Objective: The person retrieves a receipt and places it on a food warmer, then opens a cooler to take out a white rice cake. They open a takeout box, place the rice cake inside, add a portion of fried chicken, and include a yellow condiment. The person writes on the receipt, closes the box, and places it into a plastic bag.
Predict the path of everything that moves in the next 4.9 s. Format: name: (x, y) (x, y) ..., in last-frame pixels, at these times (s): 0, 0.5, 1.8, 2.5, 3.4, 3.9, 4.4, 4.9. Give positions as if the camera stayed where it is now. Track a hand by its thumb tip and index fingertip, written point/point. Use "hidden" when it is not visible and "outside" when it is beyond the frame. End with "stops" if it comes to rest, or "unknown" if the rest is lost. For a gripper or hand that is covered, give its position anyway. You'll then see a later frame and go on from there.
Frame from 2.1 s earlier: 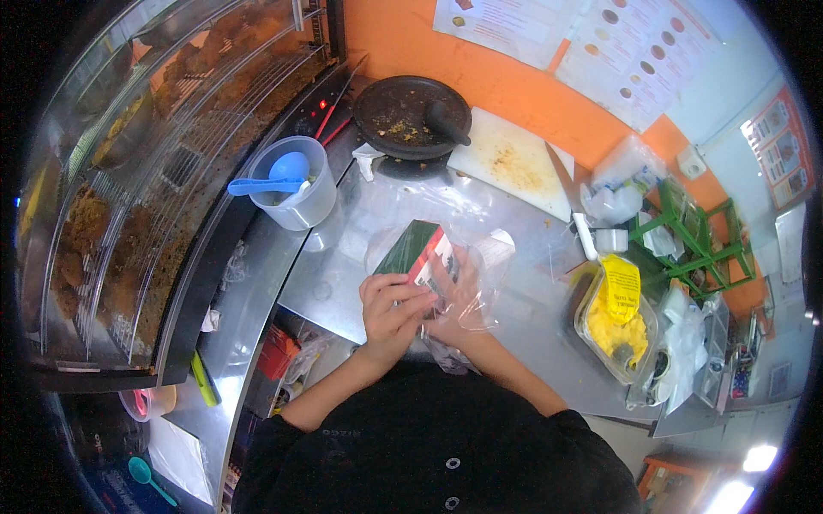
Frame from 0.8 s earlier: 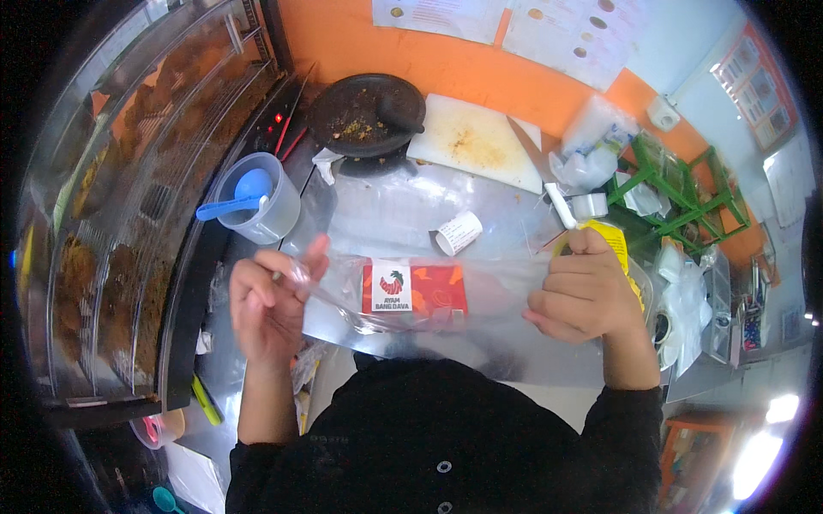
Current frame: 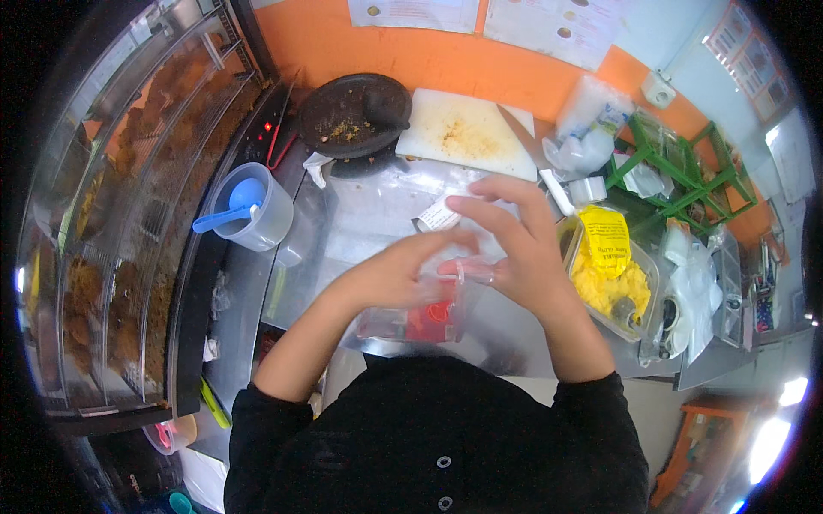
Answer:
red and green takeout box: (409, 316) (399, 324) (374, 266) (387, 283) (403, 276) (401, 279) (402, 277) (395, 282)
clear plastic bag: (418, 306) (403, 323) (365, 269) (373, 276) (410, 272) (403, 270) (408, 271) (400, 273)
left hand: (454, 273)/(463, 257) (469, 286)/(476, 269) (330, 243)/(325, 255) (340, 249)/(330, 239) (426, 264)/(422, 262) (416, 253)/(410, 246) (395, 272)/(402, 252) (399, 281)/(402, 269)
right hand: (463, 265)/(456, 210) (383, 305)/(387, 303) (381, 320)/(417, 239) (389, 334)/(414, 258) (467, 278)/(468, 268) (518, 229)/(523, 224) (456, 272)/(457, 267) (413, 278)/(414, 273)

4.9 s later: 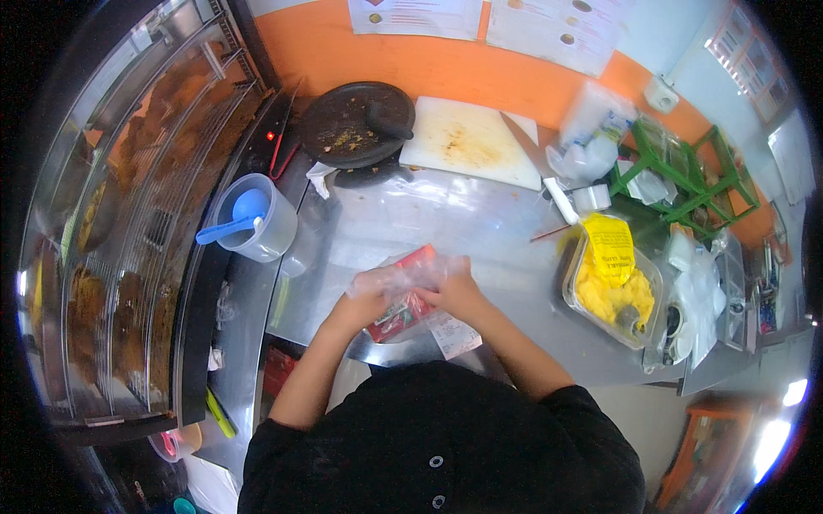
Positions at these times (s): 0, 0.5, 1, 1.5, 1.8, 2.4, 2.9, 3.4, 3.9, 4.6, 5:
clear plastic bag: (405, 285) (414, 312) (411, 309) (409, 315) (408, 313) (425, 304) (416, 309) (413, 312) (406, 315) (401, 296) (401, 296)
white paper receipt: (454, 335) (454, 335) (454, 335) (454, 335) (454, 335) (454, 335) (454, 335) (454, 335) (454, 335) (478, 343) (558, 405)
left hand: (404, 293)/(407, 281) (399, 307)/(408, 283) (413, 314)/(412, 293) (402, 304)/(391, 282) (408, 300)/(398, 286) (414, 290)/(414, 279) (413, 298)/(412, 286) (395, 291)/(393, 276) (392, 301)/(400, 289) (343, 307)/(317, 289) (514, 383)/(511, 366)
right hand: (418, 290)/(418, 284) (408, 283)/(406, 266) (442, 297)/(438, 287) (411, 293)/(409, 288) (419, 296)/(417, 290) (425, 279)/(415, 273) (420, 287)/(416, 278) (421, 292)/(421, 280) (413, 299)/(414, 293) (490, 384)/(497, 359) (531, 423)/(529, 417)

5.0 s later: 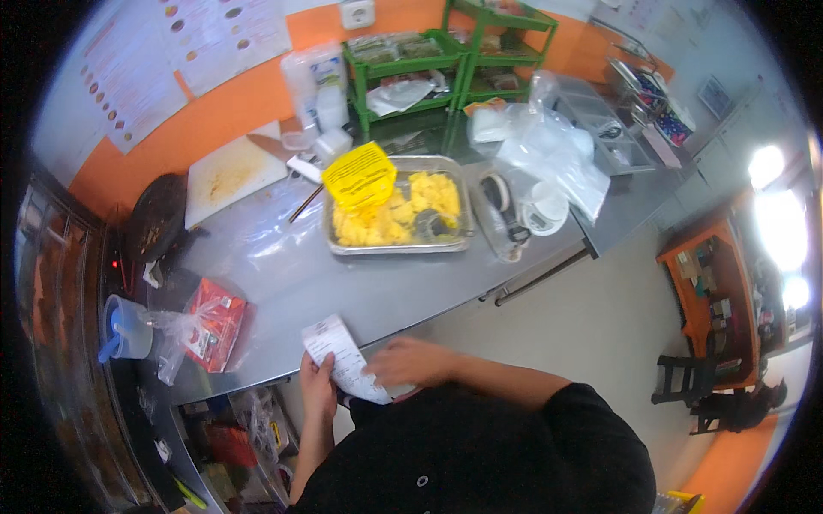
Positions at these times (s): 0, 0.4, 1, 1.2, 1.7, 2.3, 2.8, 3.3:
white paper receipt: (343, 359) (519, 307) (530, 268) (537, 269) (533, 293) (496, 293) (230, 351) (224, 320)
left hand: (337, 355)/(332, 341) (515, 292)/(511, 296) (510, 255)/(508, 261) (513, 253)/(512, 261) (509, 242)/(508, 256) (480, 259)/(486, 254) (231, 358)/(222, 346) (221, 353)/(207, 342)
right hand: (396, 385)/(383, 380) (509, 225)/(505, 228) (546, 294)/(546, 291) (538, 309)/(537, 308) (532, 336)/(533, 335) (523, 306)/(524, 314) (270, 309)/(285, 306) (255, 288)/(262, 288)

